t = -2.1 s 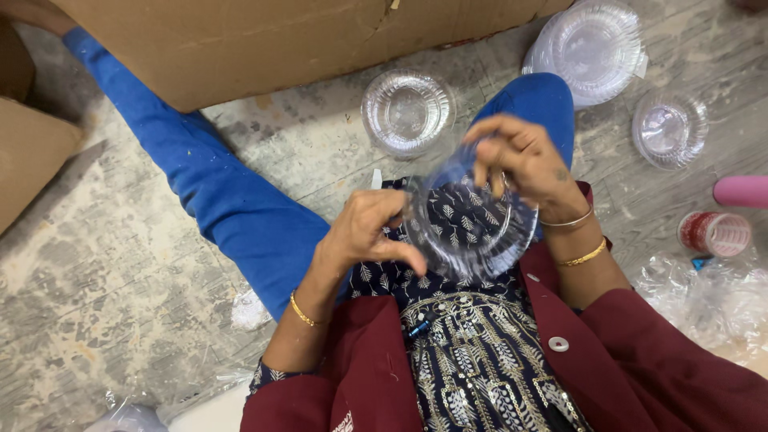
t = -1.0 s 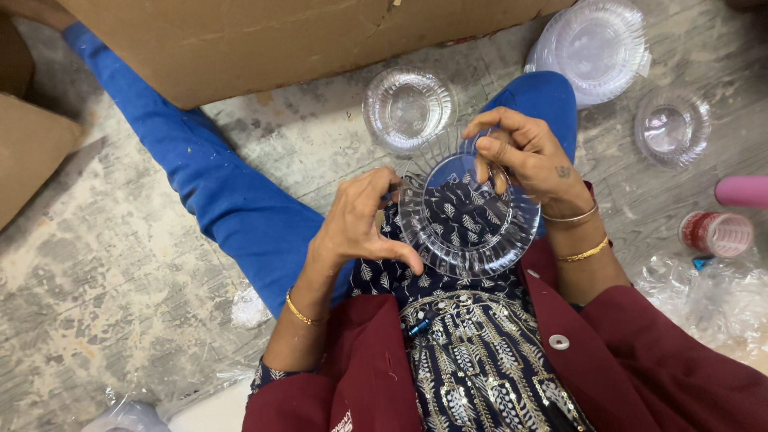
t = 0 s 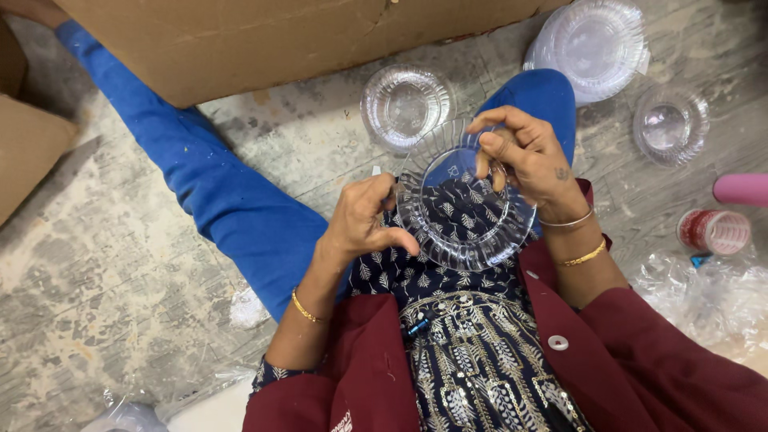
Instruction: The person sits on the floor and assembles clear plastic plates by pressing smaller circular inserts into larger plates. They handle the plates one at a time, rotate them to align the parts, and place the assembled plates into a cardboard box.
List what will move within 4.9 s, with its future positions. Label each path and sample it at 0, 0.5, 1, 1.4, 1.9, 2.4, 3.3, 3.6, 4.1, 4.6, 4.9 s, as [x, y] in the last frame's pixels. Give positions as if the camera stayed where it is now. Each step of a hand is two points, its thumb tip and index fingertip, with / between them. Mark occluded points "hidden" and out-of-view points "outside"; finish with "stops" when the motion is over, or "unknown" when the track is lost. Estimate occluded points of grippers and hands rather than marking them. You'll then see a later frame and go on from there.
clear fluted plastic plate: [464, 193] [464, 186] [463, 179] [459, 169] [460, 170] [458, 166] [460, 161] [460, 153] [461, 144] [458, 147] [526, 85]
left hand: [416, 254]/[387, 202] [420, 258]/[389, 194] [418, 245]/[385, 199] [419, 220]/[387, 207] [430, 244]/[389, 198] [433, 244]/[391, 192] [435, 236]/[390, 200] [439, 226]/[395, 201] [442, 212]/[405, 205] [443, 210]/[407, 209] [423, 213]/[393, 210]
right hand: [485, 134]/[473, 127] [488, 130]/[477, 123] [493, 123]/[482, 115] [491, 117]/[483, 109] [493, 120]/[484, 113] [493, 116]/[485, 109] [499, 112]/[493, 105] [501, 107]/[496, 99] [503, 102]/[498, 96] [498, 109]/[493, 103] [582, 65]/[584, 57]

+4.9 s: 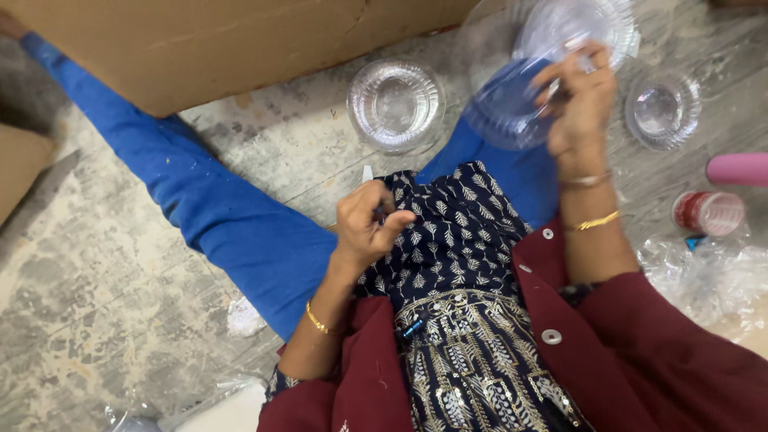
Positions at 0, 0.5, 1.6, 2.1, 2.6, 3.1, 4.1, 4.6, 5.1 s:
clear fluted plastic plate: [516, 74] [591, 26] stops
clear fluted plastic plate: [395, 103] [395, 103] [395, 103] [395, 103] [395, 103] [406, 114] [400, 112] [389, 109] [386, 104]
blue-handled craft knife: hidden [369, 209] [329, 150] [324, 148] [331, 147] [333, 147] [350, 165] [337, 157] [335, 144]
left hand: [416, 214]/[386, 212] [396, 200]/[379, 210] [350, 142]/[336, 146] [347, 139]/[328, 137] [354, 140]/[334, 138] [351, 138]/[337, 134] [345, 160]/[343, 144] [346, 167]/[337, 151] [343, 183]/[329, 150]
right hand: [572, 52]/[574, 43] [589, 79]/[627, 63] [429, 93]/[442, 65] [431, 85]/[446, 58] [446, 76]/[447, 54] [447, 70]/[454, 43] [449, 69]/[448, 52] [444, 78]/[446, 58] [440, 81]/[442, 60]

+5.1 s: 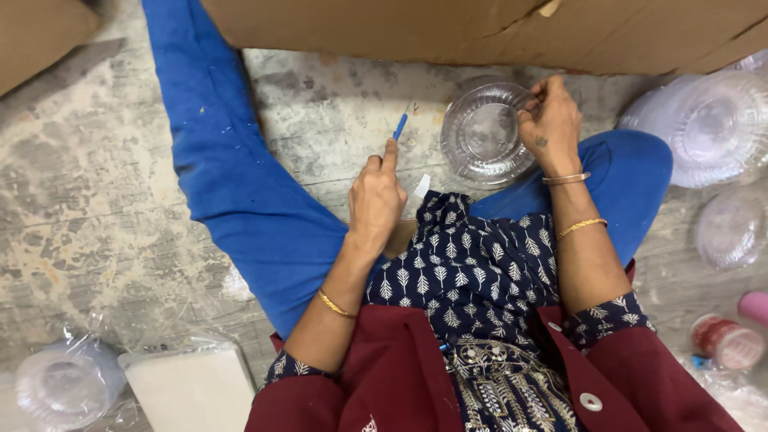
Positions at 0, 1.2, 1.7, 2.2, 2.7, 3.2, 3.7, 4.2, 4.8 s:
clear fluted plastic plate: [490, 131] [489, 127] [490, 177] [488, 193] [484, 217] [492, 221] [491, 216] [492, 203] [494, 179]
blue-handled craft knife: [396, 136] [400, 125] [392, 100] [410, 125] [412, 155] [423, 193] [422, 192] [420, 193] [427, 192]
left hand: [389, 177]/[388, 139] [389, 170]/[393, 129] [388, 128]/[388, 110] [408, 137]/[414, 114] [424, 165]/[429, 161] [448, 228]/[421, 196] [451, 214]/[419, 196] [456, 221]/[427, 191] [459, 210]/[434, 189]
right hand: [525, 111]/[537, 91] [520, 101]/[530, 84] [512, 137]/[511, 121] [497, 142]/[488, 127] [482, 166]/[473, 162] [487, 167]/[481, 163] [489, 162]/[485, 159] [496, 149]/[493, 144] [504, 130]/[501, 126]

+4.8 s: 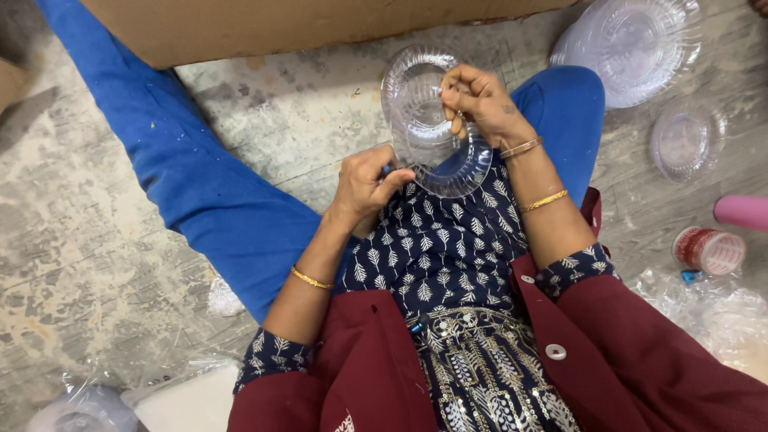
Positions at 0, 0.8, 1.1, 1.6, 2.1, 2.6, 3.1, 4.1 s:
clear fluted plastic plate: [442, 142] [440, 146] [440, 139] [440, 134] [437, 134] [437, 132] [435, 128] [432, 124]
blue-handled craft knife: [384, 170] [380, 146] [377, 153] [380, 160] [369, 142] [377, 155] [380, 167] [373, 142]
left hand: [417, 181]/[391, 166] [415, 187]/[378, 155] [412, 171]/[380, 158] [413, 163]/[383, 160] [412, 173]/[372, 146] [413, 167]/[380, 157] [419, 164]/[382, 165] [406, 160]/[373, 151]

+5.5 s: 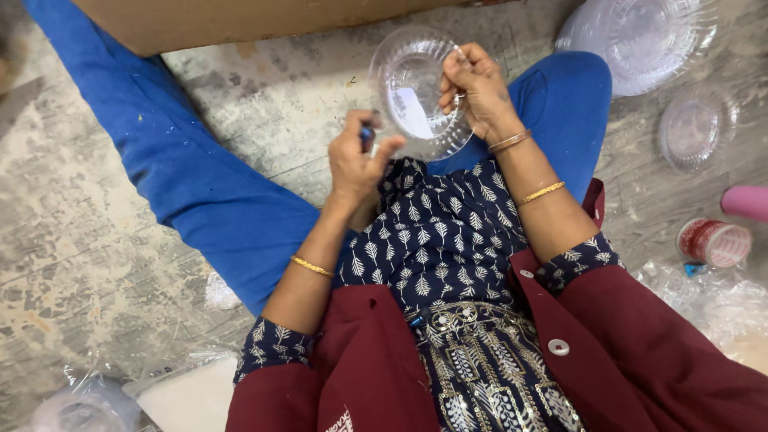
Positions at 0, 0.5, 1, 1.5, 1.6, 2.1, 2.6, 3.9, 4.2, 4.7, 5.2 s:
clear fluted plastic plate: [421, 96] [411, 136] [403, 119] [427, 163] [429, 165] [432, 168] [432, 167] [427, 161] [427, 161] [431, 174] [433, 178]
blue-handled craft knife: [366, 132] [341, 124] [334, 124] [363, 135] [363, 135] [375, 150] [367, 134] [373, 149] [372, 149] [374, 158] [373, 159]
left hand: [398, 137]/[376, 128] [361, 119]/[356, 96] [355, 110]/[345, 81] [395, 156]/[383, 127] [394, 157]/[381, 131] [400, 161]/[374, 160] [398, 151]/[366, 146] [396, 146]/[377, 156] [397, 146]/[375, 155] [406, 154]/[379, 162] [408, 164]/[374, 164]
right hand: [447, 61]/[450, 63] [422, 96]/[412, 72] [430, 82]/[424, 65] [427, 104]/[414, 102] [427, 107]/[414, 104] [428, 113]/[416, 112] [427, 110]/[416, 108] [421, 121]/[409, 118] [421, 122]/[407, 118] [421, 125]/[407, 123] [423, 130]/[410, 128]

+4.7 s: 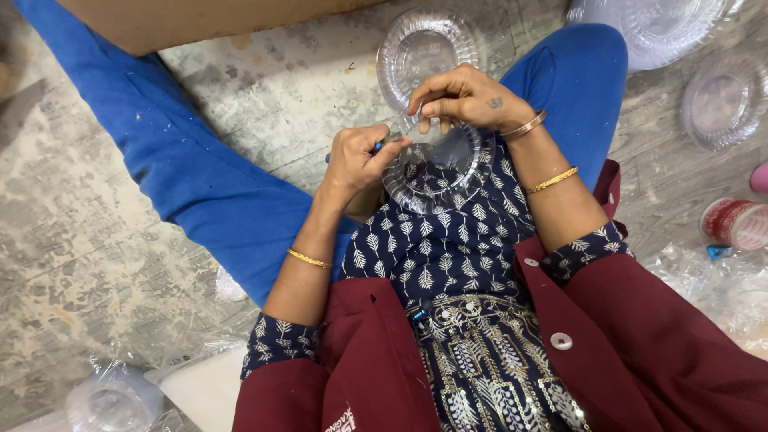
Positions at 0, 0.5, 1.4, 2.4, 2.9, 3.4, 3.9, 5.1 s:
clear fluted plastic plate: [436, 161] [437, 165] [440, 173] [441, 169] [439, 169] [436, 163] [437, 158] outside
blue-handled craft knife: [376, 146] [376, 147] [381, 151] [380, 150] [378, 144] [378, 134] [350, 121] [326, 103]
left hand: [409, 141]/[381, 151] [411, 151]/[377, 153] [416, 159]/[383, 162] [419, 157]/[382, 158] [416, 157]/[382, 153] [403, 133]/[388, 135] [377, 115]/[369, 124] [347, 90]/[345, 104]
right hand: [423, 111]/[409, 108] [426, 115]/[412, 114] [424, 127]/[411, 129] [426, 124]/[413, 124] [426, 122]/[412, 123] [423, 117]/[409, 115] [423, 106]/[412, 105] [678, 11]/[681, 15]

